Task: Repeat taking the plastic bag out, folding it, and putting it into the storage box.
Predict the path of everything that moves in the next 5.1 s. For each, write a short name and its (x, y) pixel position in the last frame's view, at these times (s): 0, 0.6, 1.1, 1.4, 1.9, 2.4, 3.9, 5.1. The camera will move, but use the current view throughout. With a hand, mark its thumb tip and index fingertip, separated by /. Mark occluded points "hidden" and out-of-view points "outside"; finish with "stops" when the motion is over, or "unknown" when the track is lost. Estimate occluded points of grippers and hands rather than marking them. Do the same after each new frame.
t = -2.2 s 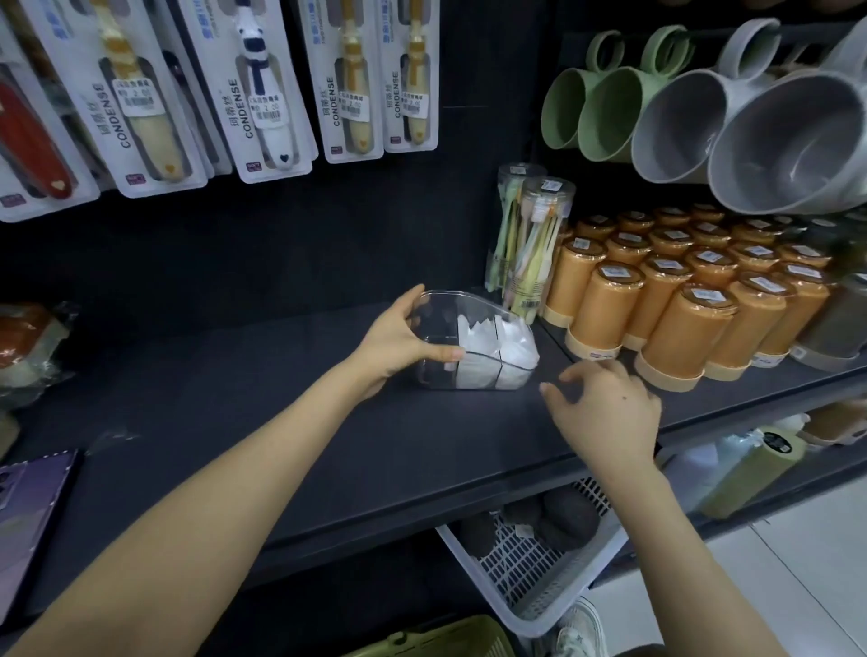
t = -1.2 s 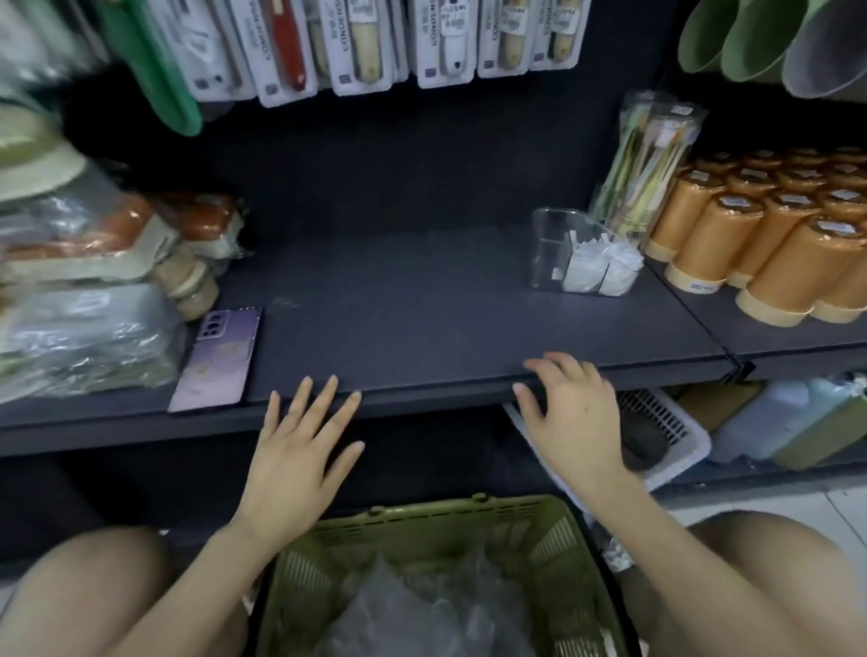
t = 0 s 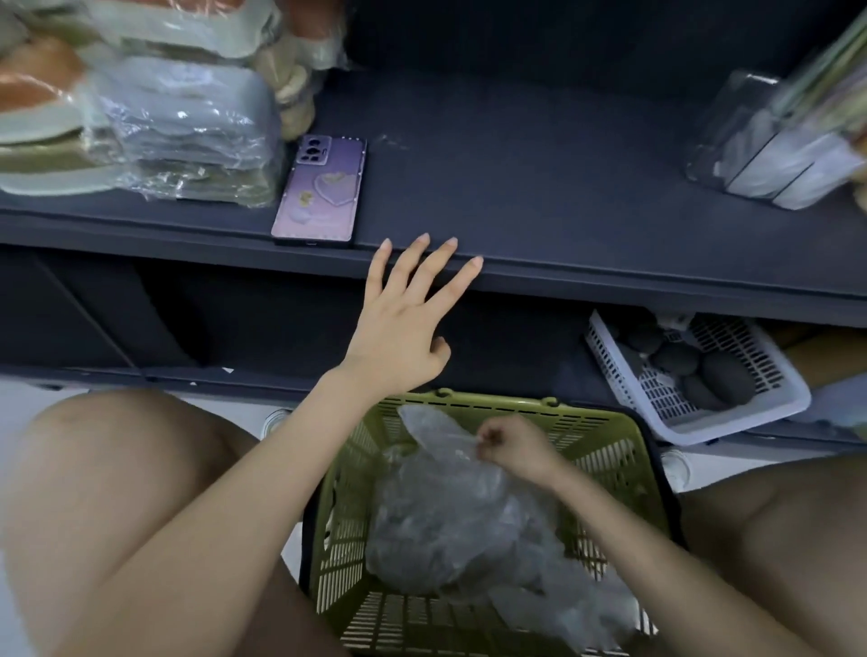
translucent plastic bag: (454, 494) (637, 484) (764, 387) (773, 322) (628, 308) (562, 322) (552, 281) (482, 178)
left hand: (434, 339)/(469, 258) (546, 380)/(550, 310) (580, 228)/(608, 229) (594, 152)/(592, 182) (544, 127)/(553, 160) (447, 159)/(404, 223) (370, 69)/(376, 64) outside
right hand: (472, 449)/(475, 452) (657, 367)/(633, 362) (818, 184)/(728, 199) (796, 222)/(761, 201) (612, 242)/(614, 262) (700, 233)/(704, 236) (750, 272)/(742, 274) (667, 234)/(671, 232)

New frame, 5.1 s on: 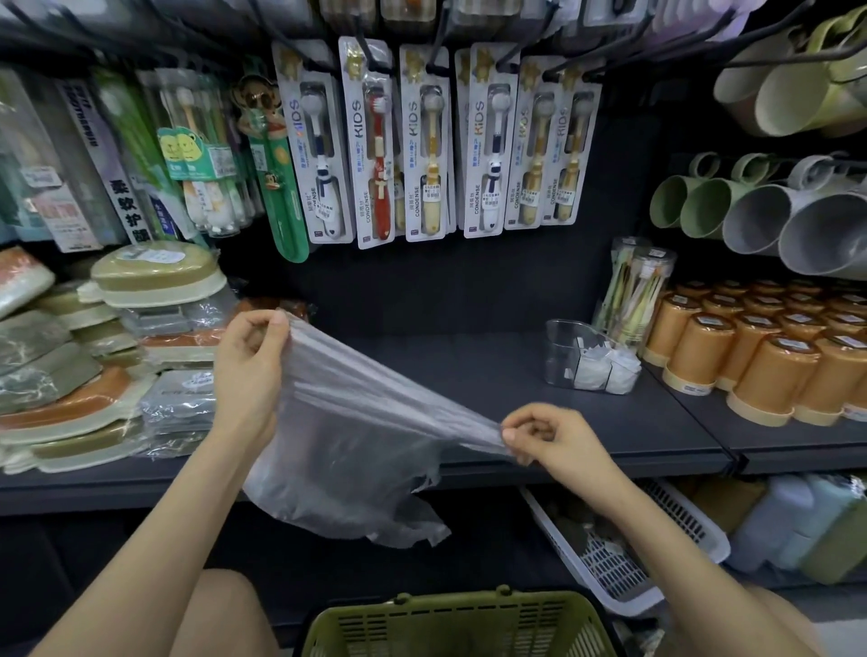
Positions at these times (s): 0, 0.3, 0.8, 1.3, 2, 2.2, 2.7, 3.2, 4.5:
translucent plastic bag: (355, 440) (404, 430) (424, 404) (432, 408) (428, 415) (434, 411) (451, 423) (425, 420) (426, 422)
left hand: (281, 311)/(288, 315) (314, 331)/(320, 339) (364, 326)/(374, 356) (358, 409)/(346, 405) (346, 429)/(338, 418) (344, 422)/(335, 411) (391, 452)/(383, 437) (396, 413)/(386, 398) (391, 376)/(381, 360)
right hand: (503, 435)/(503, 434) (566, 330)/(570, 315) (467, 433)/(449, 417) (475, 398)/(471, 388) (551, 449)/(556, 431) (571, 427)/(568, 416) (587, 396)/(589, 395) (410, 452)/(408, 429) (444, 451)/(446, 428)

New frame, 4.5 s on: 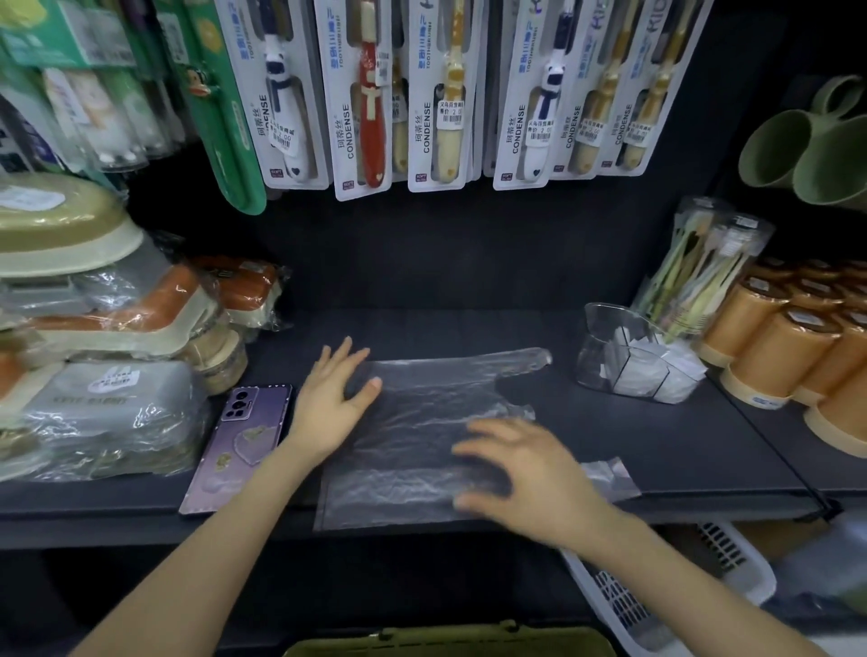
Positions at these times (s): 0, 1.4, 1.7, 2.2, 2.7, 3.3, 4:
translucent plastic bag: (427, 440) (413, 454) (433, 456) (441, 455) (446, 451) (445, 458) (438, 439)
left hand: (382, 374)/(370, 348) (336, 457)/(315, 416) (402, 457)/(397, 421) (402, 472)/(386, 406) (403, 475)/(389, 407) (411, 480)/(390, 409) (369, 429)/(355, 448)
right hand: (451, 497)/(453, 452) (431, 428)/(445, 436) (429, 424)/(447, 427) (454, 419)/(454, 426) (407, 459)/(410, 433) (490, 482)/(490, 451) (476, 410)/(485, 436)

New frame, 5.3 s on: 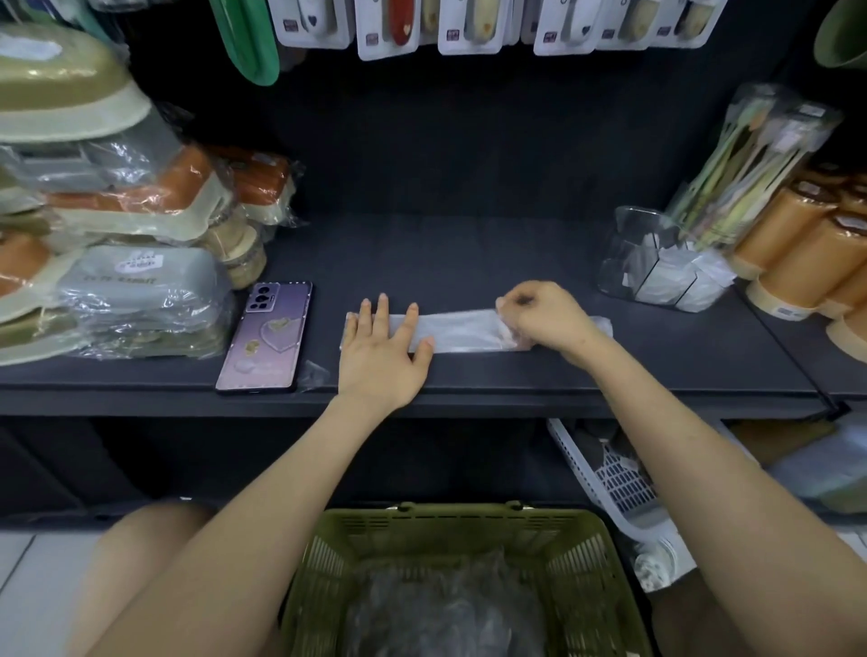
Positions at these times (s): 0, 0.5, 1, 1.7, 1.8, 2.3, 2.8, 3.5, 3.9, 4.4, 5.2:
translucent plastic bag: (463, 331) (463, 332) (484, 343) (472, 337) (473, 333) (454, 298) (468, 327) (491, 345) (518, 358) (509, 348) (510, 345)
left hand: (425, 336)/(410, 300) (431, 338)/(414, 299) (430, 335)/(414, 287) (524, 379)/(519, 336) (513, 350)/(509, 332) (460, 302)/(475, 309) (467, 298)/(469, 290) (456, 274)/(435, 264) (505, 340)/(508, 307) (486, 333)/(487, 302) (473, 318)/(460, 282)
right hand: (499, 298)/(505, 318) (489, 337)/(480, 309) (566, 340)/(573, 340) (551, 325)/(546, 324) (549, 296)/(535, 299) (487, 309)/(489, 309) (487, 348)/(489, 350) (532, 356)/(533, 363) (548, 337)/(545, 340) (553, 355)/(531, 315) (562, 343)/(560, 349)

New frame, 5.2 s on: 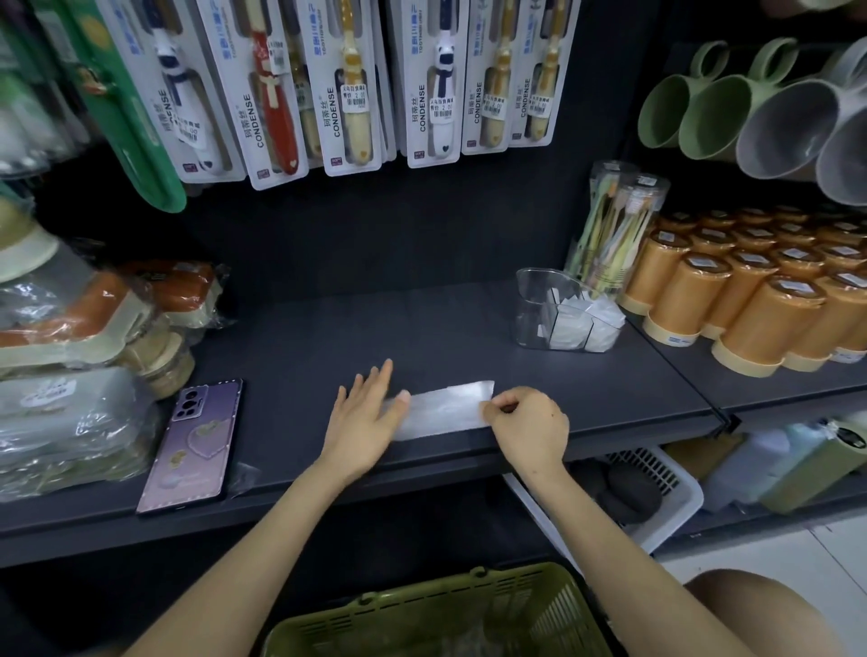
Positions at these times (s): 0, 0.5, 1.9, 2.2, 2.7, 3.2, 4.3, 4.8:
clear plastic storage box: (568, 312) (568, 312) (568, 312) (568, 312) (568, 312) (562, 313) (555, 336) (550, 338)
translucent plastic bag: (440, 410) (431, 401) (487, 379) (512, 352) (579, 339) (575, 302) (537, 341) (537, 344)
left hand: (401, 391)/(387, 358) (430, 402)/(430, 396) (478, 404)/(475, 385) (499, 375)/(498, 357) (524, 335)/(495, 277) (536, 340)/(519, 277) (550, 375)/(529, 300) (548, 379)/(526, 299)
right hand: (488, 401)/(486, 407) (468, 345)/(475, 330) (500, 345)/(499, 344) (522, 353)/(519, 342) (592, 333)/(606, 346) (586, 293)/(597, 307) (545, 343)/(550, 324) (536, 357)/(545, 334)

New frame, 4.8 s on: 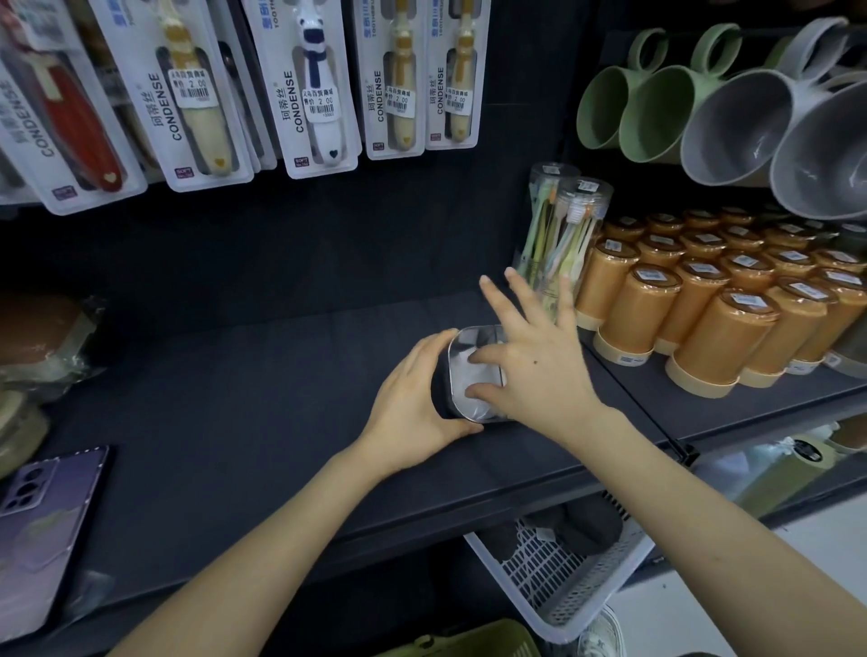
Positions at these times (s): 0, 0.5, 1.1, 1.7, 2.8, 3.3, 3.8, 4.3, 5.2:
clear plastic storage box: (485, 374) (483, 355) (480, 337) stops
translucent plastic bag: (473, 379) (451, 377) (448, 358) stops
translucent plastic bag: hidden hidden outside outside outside outside (379, 599) (286, 555) (168, 597)
left hand: (485, 423)/(457, 327) (452, 379)/(416, 313) (368, 498)/(350, 444) (258, 654)/(244, 565) outside/(252, 561) outside/(273, 609) (327, 611)/(335, 577) (226, 507)/(225, 527) (63, 534)/(50, 560)
right hand: (473, 394)/(481, 366) (519, 446)/(534, 417) (510, 450)/(526, 417) outside outside (353, 572)/(341, 593) (418, 420)/(395, 421) (391, 536)/(411, 447) (316, 457)/(322, 413)

